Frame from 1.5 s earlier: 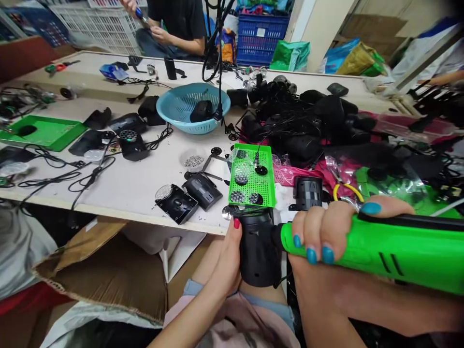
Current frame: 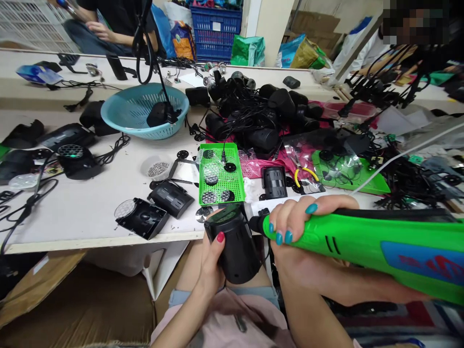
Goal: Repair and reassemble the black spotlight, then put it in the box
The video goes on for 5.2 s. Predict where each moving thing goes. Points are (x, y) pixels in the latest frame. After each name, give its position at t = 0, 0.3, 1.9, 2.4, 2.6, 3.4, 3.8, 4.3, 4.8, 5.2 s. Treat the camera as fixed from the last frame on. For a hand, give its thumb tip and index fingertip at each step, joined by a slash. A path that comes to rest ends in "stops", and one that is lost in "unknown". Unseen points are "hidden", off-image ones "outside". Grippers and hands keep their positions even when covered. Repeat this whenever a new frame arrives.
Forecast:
black spotlight body with cord: (234, 244) (237, 241) (212, 230) (214, 236) (215, 237) (228, 218) (222, 223) (223, 240) (215, 235) (208, 241)
black curved spotlight cover: (236, 245) (239, 242) (215, 230) (217, 234) (218, 236) (231, 217) (224, 222) (225, 240) (239, 185) (223, 180)
green electric screwdriver: hidden hidden (310, 213) hidden hidden hidden (350, 152) (302, 112) stops
left hand: (218, 231)/(220, 213) (220, 228)/(224, 212) (186, 211)/(226, 207) (188, 213)/(232, 214) (189, 213)/(230, 211) (231, 222)/(213, 204) (211, 220)/(220, 208) (201, 214)/(219, 213) (194, 215)/(222, 216) (186, 221)/(223, 227)
right hand: (463, 301)/(325, 219) outside/(336, 224) (344, 238)/(269, 209) (311, 255)/(289, 242) (286, 263)/(255, 241) (438, 257)/(320, 204) (358, 166)/(347, 149) (224, 268)/(210, 223) (228, 213)/(225, 171) (221, 201)/(212, 173)

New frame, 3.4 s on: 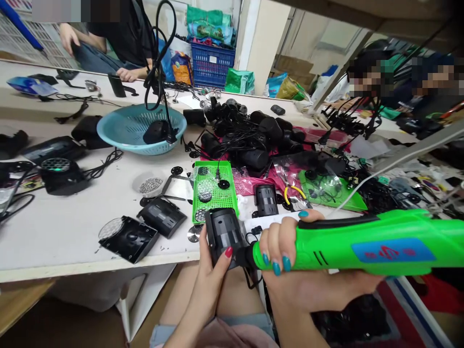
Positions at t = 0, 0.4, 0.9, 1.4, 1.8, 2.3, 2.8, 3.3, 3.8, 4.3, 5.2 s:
black spotlight body with cord: (223, 238) (217, 243) (217, 262) (210, 257) (202, 263) (208, 263) (222, 269) (227, 274) (226, 277) (224, 278) (231, 279)
black curved spotlight cover: (225, 237) (219, 242) (220, 263) (236, 203) (218, 198) (222, 198) stops
green electric screwdriver: (352, 245) (330, 178) (289, 143) stops
left hand: (228, 242)/(208, 222) (207, 241)/(215, 227) (197, 233)/(214, 233) (188, 235)/(217, 235) (180, 242)/(218, 247) (187, 241)/(216, 240) (225, 274)/(221, 249) (235, 271)/(226, 257) (234, 272)/(226, 260) (230, 272)/(226, 260) (240, 277)/(233, 264)
right hand: (402, 269)/(309, 224) (337, 189)/(328, 174) (219, 293)/(206, 244) (224, 233)/(223, 190) (216, 219)/(208, 191) (225, 217)/(220, 201) (243, 268)/(237, 270) (250, 274)/(244, 280) (250, 272)/(241, 276) (244, 271)/(236, 273) (252, 283)/(244, 285)

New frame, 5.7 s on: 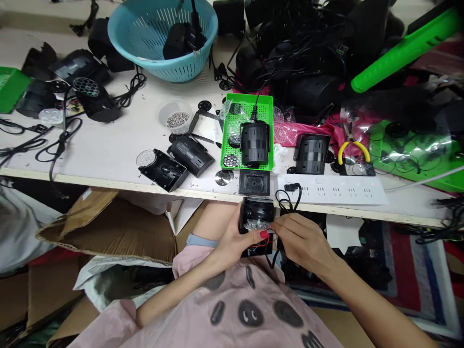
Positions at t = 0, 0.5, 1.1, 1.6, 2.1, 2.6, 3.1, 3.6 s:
black spotlight body with cord: (257, 226) (249, 224) (252, 223) (254, 222) (256, 222) (246, 215) (245, 217) (242, 215)
left hand: (267, 229)/(262, 210) (258, 222)/(256, 221) (261, 223)/(257, 211) (263, 219)/(260, 206) (263, 219)/(260, 204) (246, 214)/(246, 206) (250, 215)/(251, 204) (218, 195)/(244, 194)
right hand: (280, 229)/(269, 230) (272, 224)/(261, 227) (274, 225)/(263, 227) (275, 222)/(264, 223) (276, 223)/(265, 223) (266, 224)/(264, 205) (268, 224)/(260, 212) (309, 204)/(303, 194)

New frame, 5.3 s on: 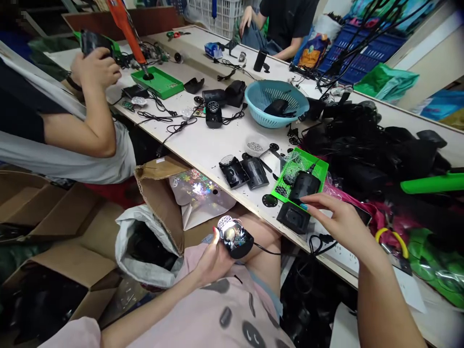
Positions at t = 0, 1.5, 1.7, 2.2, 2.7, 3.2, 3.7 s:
black spotlight body with cord: (235, 237) (248, 233) (249, 234) (250, 233) (253, 233) (253, 233) (257, 232)
black curved spotlight cover: (304, 189) (254, 230) (253, 233) (254, 233) (257, 233) stops
left hand: (222, 223)/(240, 225) (232, 216)/(252, 216) (231, 215)/(253, 215) (235, 214)/(252, 215) (239, 215)/(253, 213) (241, 216)/(251, 210) (258, 230)/(255, 212)
right hand: (306, 205)/(301, 201) (263, 259)/(251, 209) (261, 261)/(248, 212) (261, 261)/(250, 212) (264, 261)/(251, 213) (265, 260)/(252, 212) (266, 257)/(255, 215)

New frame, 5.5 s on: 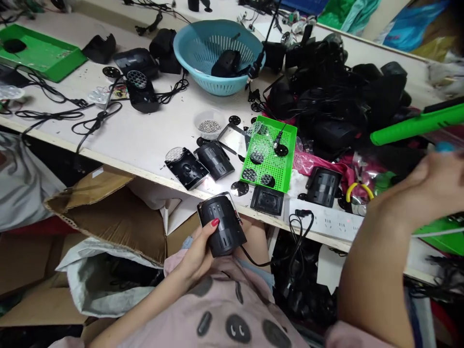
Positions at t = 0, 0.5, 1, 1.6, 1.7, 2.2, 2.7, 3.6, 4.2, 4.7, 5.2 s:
black spotlight body with cord: (222, 225) (228, 232) (243, 240) (253, 241) (252, 239) (256, 243) (254, 232) (248, 221) (237, 207) (239, 204) (244, 208)
black curved spotlight cover: (223, 224) (229, 232) (244, 240) (254, 241) (253, 240) (257, 243) (255, 232) (248, 221) (239, 202) (240, 203) (245, 208)
green electric screwdriver: (420, 125) (442, 173) hidden outside hidden hidden hidden outside outside outside outside
left hand: (221, 220)/(227, 215) (231, 231)/(227, 215) (252, 240)/(241, 216) (264, 238)/(256, 220) (264, 237)/(257, 219) (270, 242)/(263, 223) (263, 227)/(258, 217) (255, 214)/(250, 208) (231, 192)/(241, 190) (238, 193)/(243, 192) (251, 205)/(241, 194)

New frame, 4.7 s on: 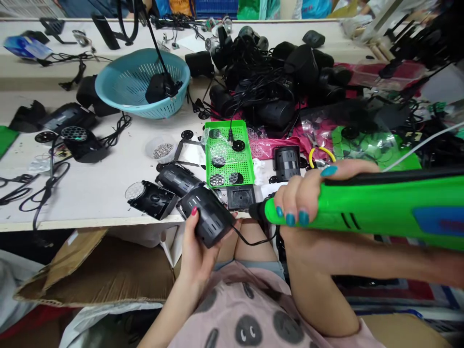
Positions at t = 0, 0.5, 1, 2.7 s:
black spotlight body with cord: (207, 216) (209, 219) (220, 221) (136, 332)
black curved spotlight cover: (207, 215) (210, 219) (220, 221) (135, 330)
green electric screwdriver: (370, 203) (383, 165) (395, 134) hidden
left hand: (199, 208)/(210, 202) (211, 215)/(206, 206) (219, 215)/(220, 210) (110, 342)/outside

